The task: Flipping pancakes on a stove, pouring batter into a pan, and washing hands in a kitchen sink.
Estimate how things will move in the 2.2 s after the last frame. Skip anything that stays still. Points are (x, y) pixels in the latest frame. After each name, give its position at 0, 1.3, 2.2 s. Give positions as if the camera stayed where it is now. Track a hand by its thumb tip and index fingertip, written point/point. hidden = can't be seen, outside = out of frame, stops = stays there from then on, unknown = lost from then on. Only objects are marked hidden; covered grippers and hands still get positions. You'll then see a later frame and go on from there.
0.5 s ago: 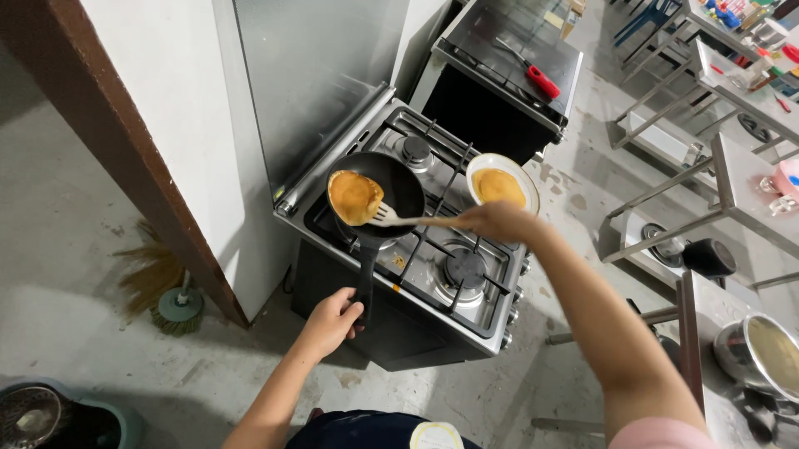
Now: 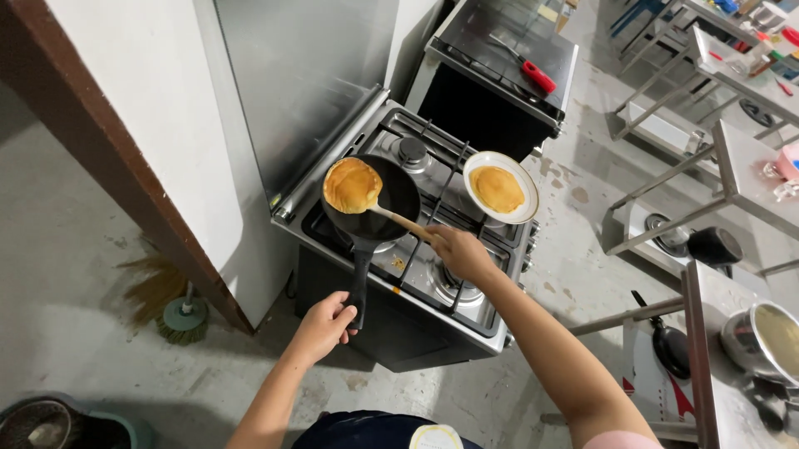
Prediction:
wooden slotted spatula: (397, 218) (541, 182) (540, 194)
golden pancake: (352, 185) (510, 177) (500, 188)
left hand: (355, 307)/(357, 298) (278, 284)/(286, 280) (279, 283)/(286, 281)
right hand: (433, 245)/(427, 230) (571, 182)/(572, 179) (571, 193)/(565, 190)

